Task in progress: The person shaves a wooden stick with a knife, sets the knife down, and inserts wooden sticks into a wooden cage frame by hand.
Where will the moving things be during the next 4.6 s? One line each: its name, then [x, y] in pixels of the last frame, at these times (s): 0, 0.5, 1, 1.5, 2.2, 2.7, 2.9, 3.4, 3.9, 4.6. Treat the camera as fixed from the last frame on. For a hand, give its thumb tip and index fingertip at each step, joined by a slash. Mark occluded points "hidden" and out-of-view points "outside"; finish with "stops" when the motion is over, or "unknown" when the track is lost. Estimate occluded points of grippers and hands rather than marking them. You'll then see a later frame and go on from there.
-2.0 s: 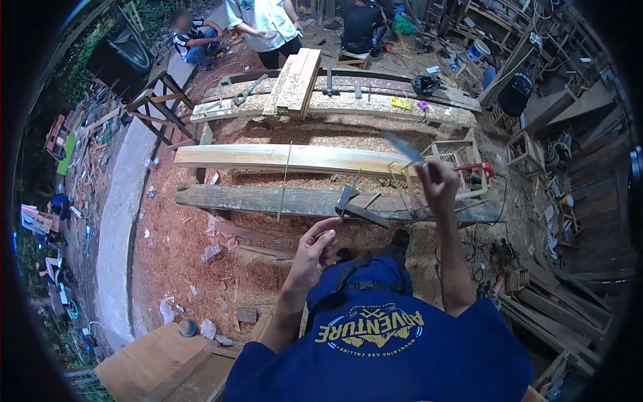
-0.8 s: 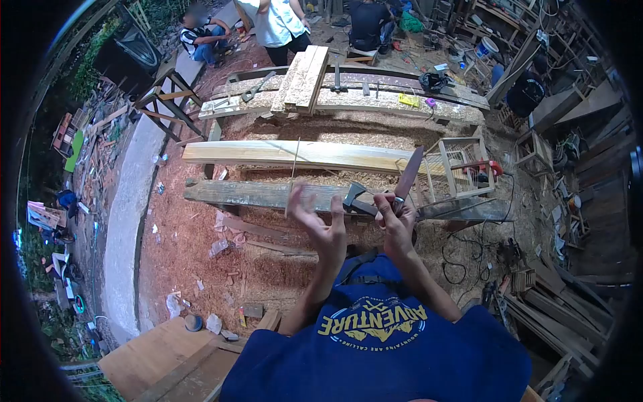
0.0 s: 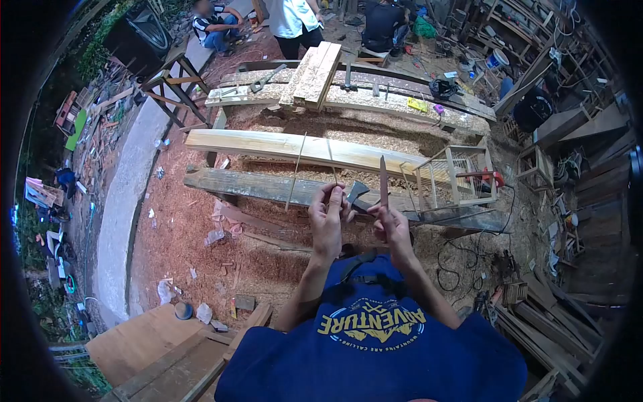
knife with steel blade: [384, 193] [377, 188] [368, 211] [375, 224] [393, 211] [386, 216] [407, 192] [371, 224] [407, 181] [380, 193]
thin wooden stick: [333, 169] [364, 168] [372, 177] [397, 180] [397, 177] [388, 186] [396, 175] [392, 181] [367, 169] [384, 167]
left hand: [337, 189]/[343, 186] [346, 214]/[350, 215] [357, 222]/[360, 227] [374, 221]/[378, 223] [380, 221]/[384, 224] [379, 219]/[383, 216] [378, 219]/[380, 222] [369, 227]/[371, 232] [354, 211]/[361, 210] [360, 209]/[364, 204]
right hand: [382, 208]/[371, 215] [378, 198]/[388, 192] [379, 207]/[388, 202] [387, 224]/[396, 217] [397, 216]/[407, 210] [389, 225]/[403, 210] [405, 199]/[419, 196] [386, 218]/[399, 210] [405, 190]/[413, 190] [381, 203]/[396, 198]

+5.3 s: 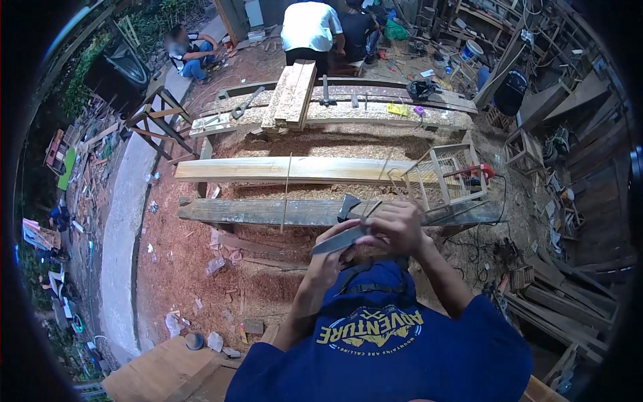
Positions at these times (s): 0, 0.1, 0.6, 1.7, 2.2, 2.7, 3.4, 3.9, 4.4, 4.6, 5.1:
knife with steel blade: [351, 236] [380, 190] [363, 222] [372, 215] [409, 174] [409, 201] [468, 160] [497, 145] [498, 144] [494, 144] [497, 161]
thin wooden stick: [375, 191] [361, 180] [372, 182] [371, 190] [369, 191] [396, 198] [463, 159] [493, 143] [495, 145] [495, 156] [489, 138]
left hand: [351, 236]/[356, 223] [349, 234]/[353, 219] [351, 230]/[354, 215] [357, 232]/[359, 219] [351, 242]/[353, 229] [372, 240]/[374, 230] [450, 183]/[448, 182] [488, 170]/[485, 164] [490, 170]/[487, 165] [487, 166]/[483, 162] [490, 163]/[488, 159]
right hand: [364, 232]/[376, 220] [375, 208]/[386, 201] [369, 226]/[381, 217] [375, 218]/[386, 211] [410, 183]/[414, 184] [396, 199]/[394, 203] [464, 159]/[460, 166] [496, 146]/[492, 153] [499, 147]/[494, 152] [499, 149]/[493, 151] [504, 164]/[497, 164]

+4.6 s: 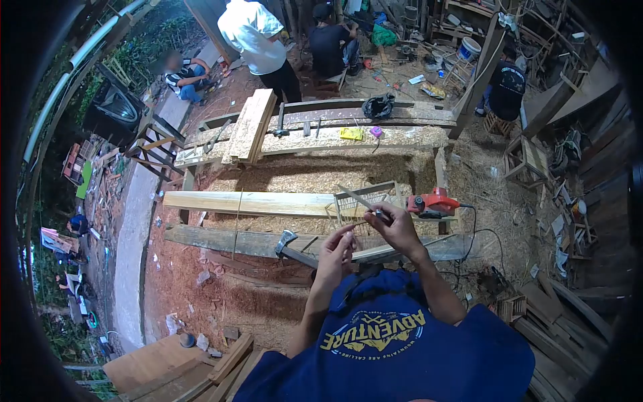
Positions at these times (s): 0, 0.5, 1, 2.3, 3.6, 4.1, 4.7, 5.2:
knife with steel blade: [367, 205] [356, 231] [356, 237] [366, 222] [358, 238] [364, 237] [360, 235] [374, 223]
thin wooden stick: [370, 220] [356, 198] [364, 203] [366, 201] [370, 208] [376, 199] [368, 210] [368, 201]
left hand: [349, 235]/[354, 227] [348, 233]/[351, 226] [351, 235]/[356, 225] [355, 226]/[362, 214] [357, 238]/[361, 224] stops
right hand: [367, 213]/[369, 212] [362, 239]/[366, 233] [362, 245]/[366, 234] [371, 231]/[381, 216] [365, 245]/[371, 234] [372, 245]/[381, 232] [367, 244]/[375, 231] [380, 233]/[391, 221]

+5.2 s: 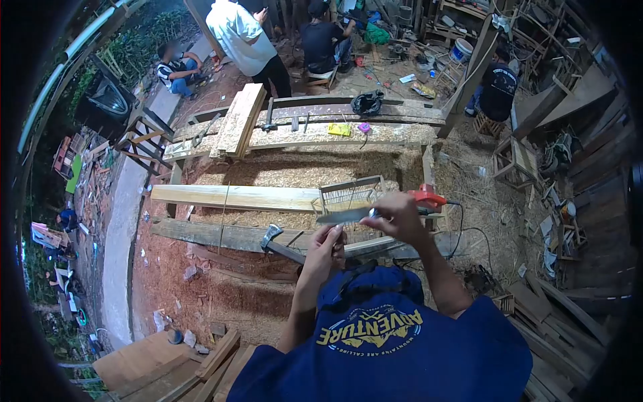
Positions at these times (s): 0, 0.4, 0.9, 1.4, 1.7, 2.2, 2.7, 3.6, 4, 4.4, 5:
knife with steel blade: [357, 214] [347, 230] [352, 216] [338, 229] [343, 230] [377, 194] [344, 228] [363, 207] [355, 213] [360, 201] [358, 192]
right hand: [363, 224]/[374, 212] [355, 238]/[360, 225] [357, 222]/[366, 213] [346, 235]/[348, 222] [354, 233]/[355, 220] [381, 202]/[389, 195] [352, 234]/[359, 218] [369, 217]/[378, 202] [362, 221]/[369, 207] [364, 209]/[374, 196] [360, 203]/[370, 190]

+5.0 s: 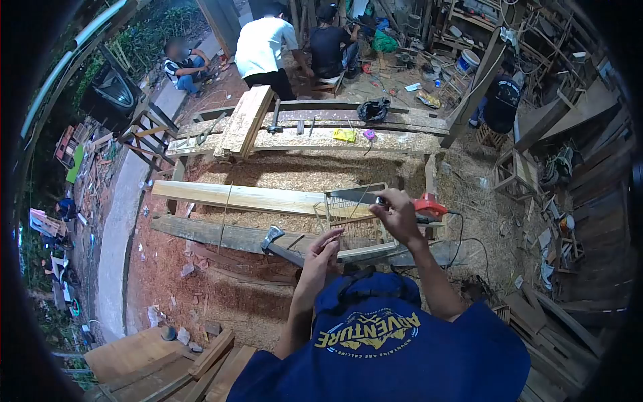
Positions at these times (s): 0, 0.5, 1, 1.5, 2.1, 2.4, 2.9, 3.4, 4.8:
knife with steel blade: [366, 198] [369, 211] [353, 210] [367, 211] [364, 208] [362, 205] [380, 210] [361, 233] [346, 232]
thin wooden stick: [358, 204] [359, 215] [343, 214] [357, 215] [346, 213] [351, 224] [358, 221] [342, 226] [349, 210]
left hand: [337, 242]/[342, 230] [341, 245]/[345, 235] [336, 236]/[340, 231] [348, 235]/[351, 230] [340, 240]/[343, 236] [341, 239]/[346, 236] [339, 243]/[343, 239] [325, 234]/[328, 227] [338, 237]/[343, 228]
right hand: [367, 208]/[377, 197] [357, 211]/[358, 211] [341, 217]/[347, 207] [355, 214]/[362, 205] [357, 209]/[361, 196] [355, 215]/[353, 209] [370, 208]/[369, 206] [354, 238]/[354, 225] [351, 240]/[357, 224]

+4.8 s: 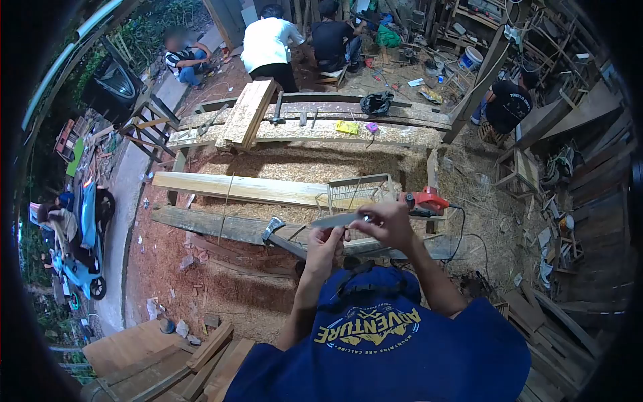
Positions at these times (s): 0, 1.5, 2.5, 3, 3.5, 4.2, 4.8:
knife with steel blade: [351, 219] [351, 219] [358, 223] [399, 173] [392, 174] [350, 226] [351, 228]
right hand: [355, 227]/[361, 211] [355, 227]/[360, 211] [364, 228]/[369, 215] [399, 178]/[405, 171] [392, 180]/[396, 177] [353, 234]/[364, 222] [355, 235]/[365, 224]

